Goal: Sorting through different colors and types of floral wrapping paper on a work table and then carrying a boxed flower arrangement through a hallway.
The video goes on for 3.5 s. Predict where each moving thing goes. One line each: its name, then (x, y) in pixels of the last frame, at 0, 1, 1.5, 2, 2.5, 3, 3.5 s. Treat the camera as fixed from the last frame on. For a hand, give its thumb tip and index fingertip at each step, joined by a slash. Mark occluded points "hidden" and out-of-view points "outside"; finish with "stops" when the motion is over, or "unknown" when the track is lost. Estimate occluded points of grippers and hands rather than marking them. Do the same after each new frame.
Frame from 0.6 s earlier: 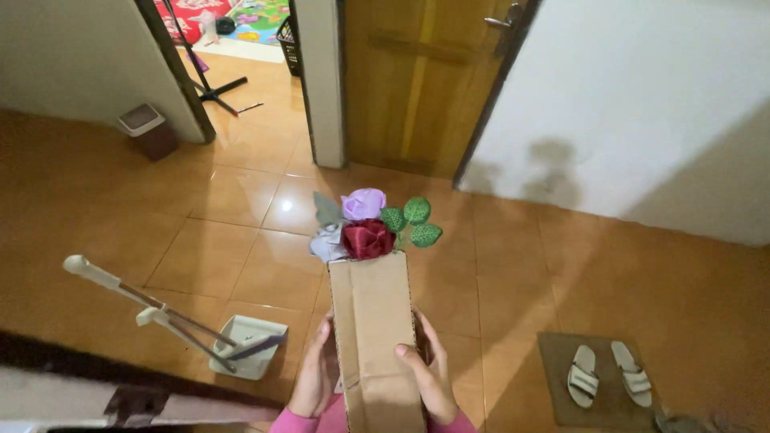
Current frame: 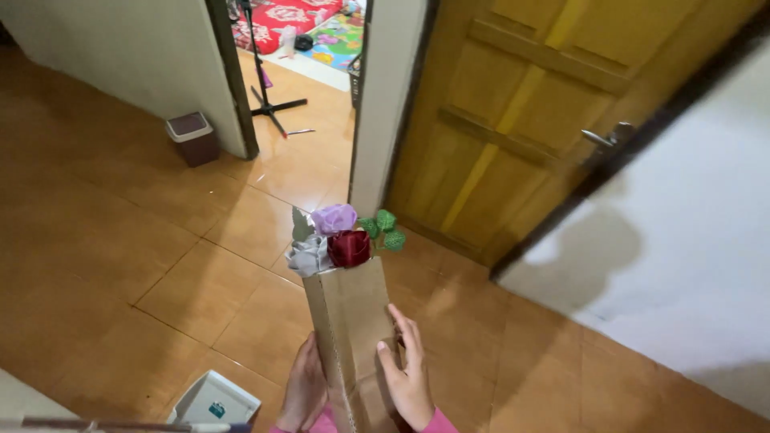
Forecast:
cardboard box with artificial roses: (354, 322) (281, 84) (272, 32) (299, 10) outside outside (387, 8)
left hand: (312, 335)/(335, 321) (271, 86)/(273, 90) (259, 36)/(264, 42) (286, 6)/(301, 19) outside outside outside/(390, 3)
right hand: (382, 342)/(391, 307) (285, 81)/(291, 73) (271, 17)/(292, 21) outside/(318, 4) outside outside (381, 9)/(398, 18)

